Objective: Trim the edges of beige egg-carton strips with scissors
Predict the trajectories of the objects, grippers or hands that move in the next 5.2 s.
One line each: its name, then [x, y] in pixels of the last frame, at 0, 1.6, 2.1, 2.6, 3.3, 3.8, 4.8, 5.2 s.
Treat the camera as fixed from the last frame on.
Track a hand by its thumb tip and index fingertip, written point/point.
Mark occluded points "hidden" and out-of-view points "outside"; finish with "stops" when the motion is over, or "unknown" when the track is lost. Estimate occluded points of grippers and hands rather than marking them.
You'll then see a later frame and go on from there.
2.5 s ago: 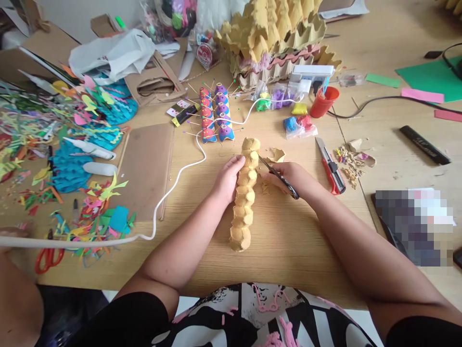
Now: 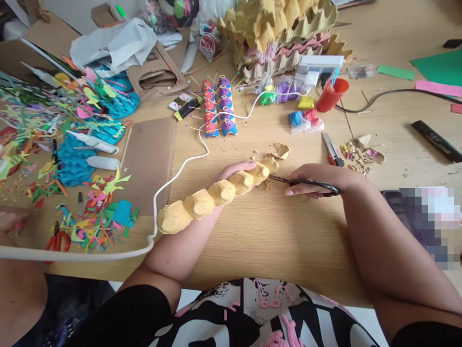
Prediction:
beige egg-carton strip: [230, 188] [225, 183] [229, 181] [248, 183] [250, 191] [253, 194] [248, 186] [249, 183]
black-handled scissors: [303, 183] [299, 188] [299, 185] [301, 163] [283, 188] stops
left hand: [256, 162]/[255, 167] [255, 164]/[255, 165] [254, 163]/[256, 164] [245, 150]/[251, 150] [257, 155]/[256, 158] [262, 162]/[260, 161] [247, 155]/[249, 152] [244, 148]/[247, 150]
right hand: [281, 195]/[305, 193] [283, 199]/[305, 195] [279, 199]/[301, 193] [283, 165]/[297, 168] [274, 158]/[275, 161] [271, 152]/[275, 158] [281, 145]/[286, 151] [263, 161]/[267, 165]

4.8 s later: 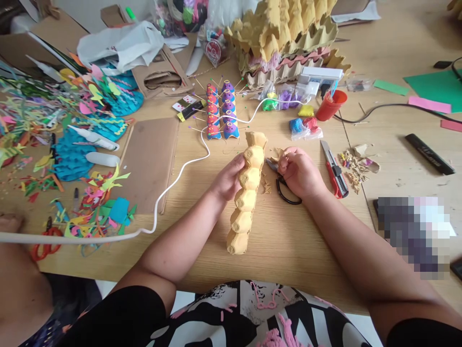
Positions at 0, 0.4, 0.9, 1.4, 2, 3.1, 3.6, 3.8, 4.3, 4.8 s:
beige egg-carton strip: [248, 189] [249, 186] [255, 191] [263, 176] [267, 174] [283, 165] [271, 143] [272, 147] [271, 139] [232, 120]
left hand: [248, 158]/[250, 155] [246, 151]/[249, 154] [255, 158]/[256, 163] [259, 161]/[267, 157] [265, 167]/[266, 168] [269, 179]/[267, 177] [263, 170]/[260, 167] [263, 167]/[262, 165] [268, 176]/[267, 158] [243, 157]/[244, 143]
right hand: [282, 151]/[287, 157] [264, 165]/[268, 169] [265, 166]/[268, 166] [280, 153]/[280, 159] [284, 151]/[283, 155] [297, 141]/[296, 146] [283, 156]/[276, 148] [280, 156]/[278, 149] [284, 149]/[286, 141] [280, 169]/[287, 173]

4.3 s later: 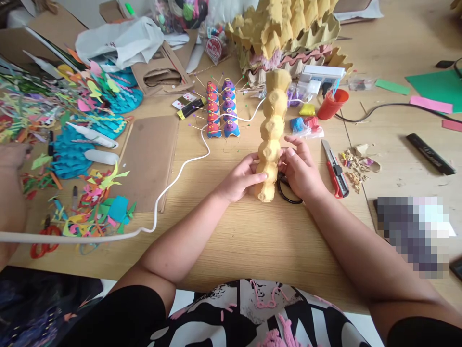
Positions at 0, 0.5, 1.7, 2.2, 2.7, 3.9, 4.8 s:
beige egg-carton strip: [272, 138] [233, 118] [229, 117] [237, 112] [235, 97] [216, 100] [216, 100]
black-handled scissors: [285, 189] [283, 182] [278, 156] [286, 152] [285, 156] [270, 165] [269, 167]
left hand: [269, 175]/[268, 157] [243, 156]/[244, 142] [239, 152]/[246, 140] [257, 165]/[258, 138] [260, 164]/[255, 145] [244, 152]/[246, 138] [245, 155]/[248, 142]
right hand: [286, 148]/[287, 141] [280, 168]/[287, 173] [262, 167]/[274, 164] [264, 164]/[278, 159] [264, 164]/[279, 159] [258, 177]/[267, 158] [259, 176]/[269, 158]

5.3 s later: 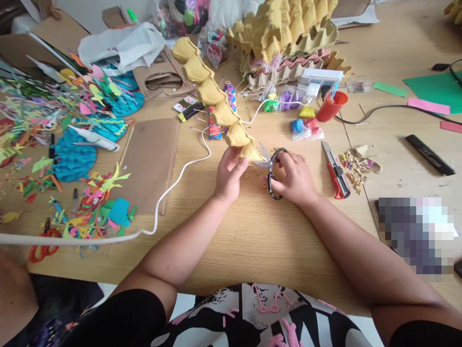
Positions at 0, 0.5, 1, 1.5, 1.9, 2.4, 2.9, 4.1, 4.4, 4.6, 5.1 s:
beige egg-carton strip: [217, 102] [216, 102] [216, 102] [216, 102] [217, 103] [217, 104] [215, 103] [211, 104] [209, 102] [205, 101] [189, 99]
black-handled scissors: [271, 168] [271, 167] [271, 167] [271, 166] [272, 165] [273, 165] [274, 163] [275, 163] [282, 159] [275, 162] [275, 162]
left hand: [245, 157]/[250, 142] [245, 156]/[248, 141] [244, 153]/[247, 140] [243, 152]/[246, 139] [244, 155]/[247, 140] [243, 155]/[247, 141] [243, 157]/[246, 139] [246, 158]/[244, 142] [250, 162]/[246, 146] [251, 161]/[246, 141] [257, 165]/[240, 137]
right hand: [265, 175]/[272, 165] [264, 174]/[274, 168] [266, 174]/[276, 169] [265, 173]/[275, 169] [265, 172]/[276, 169] [267, 169]/[277, 168] [272, 169]/[278, 167] [272, 165]/[282, 170] [271, 163]/[283, 167] [268, 168]/[278, 169] [269, 168]/[280, 171]

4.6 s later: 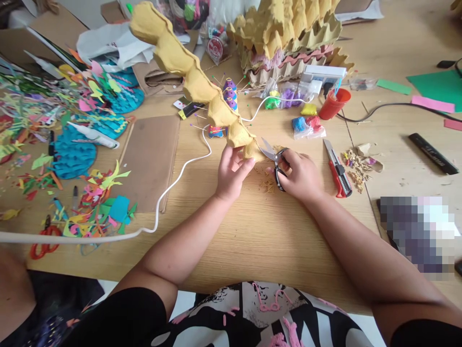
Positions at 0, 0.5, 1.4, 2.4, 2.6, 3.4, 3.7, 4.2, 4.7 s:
beige egg-carton strip: [206, 97] [190, 95] [185, 108] [189, 107] [189, 108] [191, 105] [196, 99] stops
left hand: [252, 159]/[247, 138] [258, 163]/[241, 135] [258, 162]/[234, 136] [258, 163]/[239, 137] [258, 163]/[238, 138] [258, 163]/[239, 137] stops

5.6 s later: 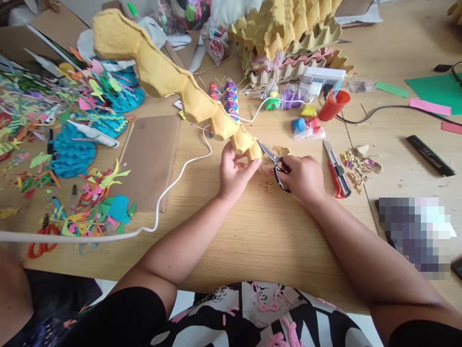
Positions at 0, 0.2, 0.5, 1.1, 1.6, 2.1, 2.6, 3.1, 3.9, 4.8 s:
beige egg-carton strip: [199, 101] [199, 100] [199, 99] [199, 105] [197, 108] [197, 108] [202, 99] [206, 98] [207, 97] [216, 95]
left hand: [261, 162]/[242, 138] [261, 162]/[242, 138] [259, 162]/[240, 136] [260, 162]/[241, 137] [260, 162]/[240, 138] [259, 162]/[240, 138] [260, 160]/[243, 137] [260, 161]/[246, 136] [258, 160]/[247, 138] [252, 159]/[248, 145]
right hand: [269, 164]/[282, 173] [268, 165]/[282, 174] [264, 166]/[281, 175] [267, 168]/[282, 176] [267, 167]/[283, 175] [267, 166]/[283, 175] [265, 166]/[281, 175] [266, 167]/[281, 175] [264, 164]/[286, 174] [265, 177]/[288, 178]

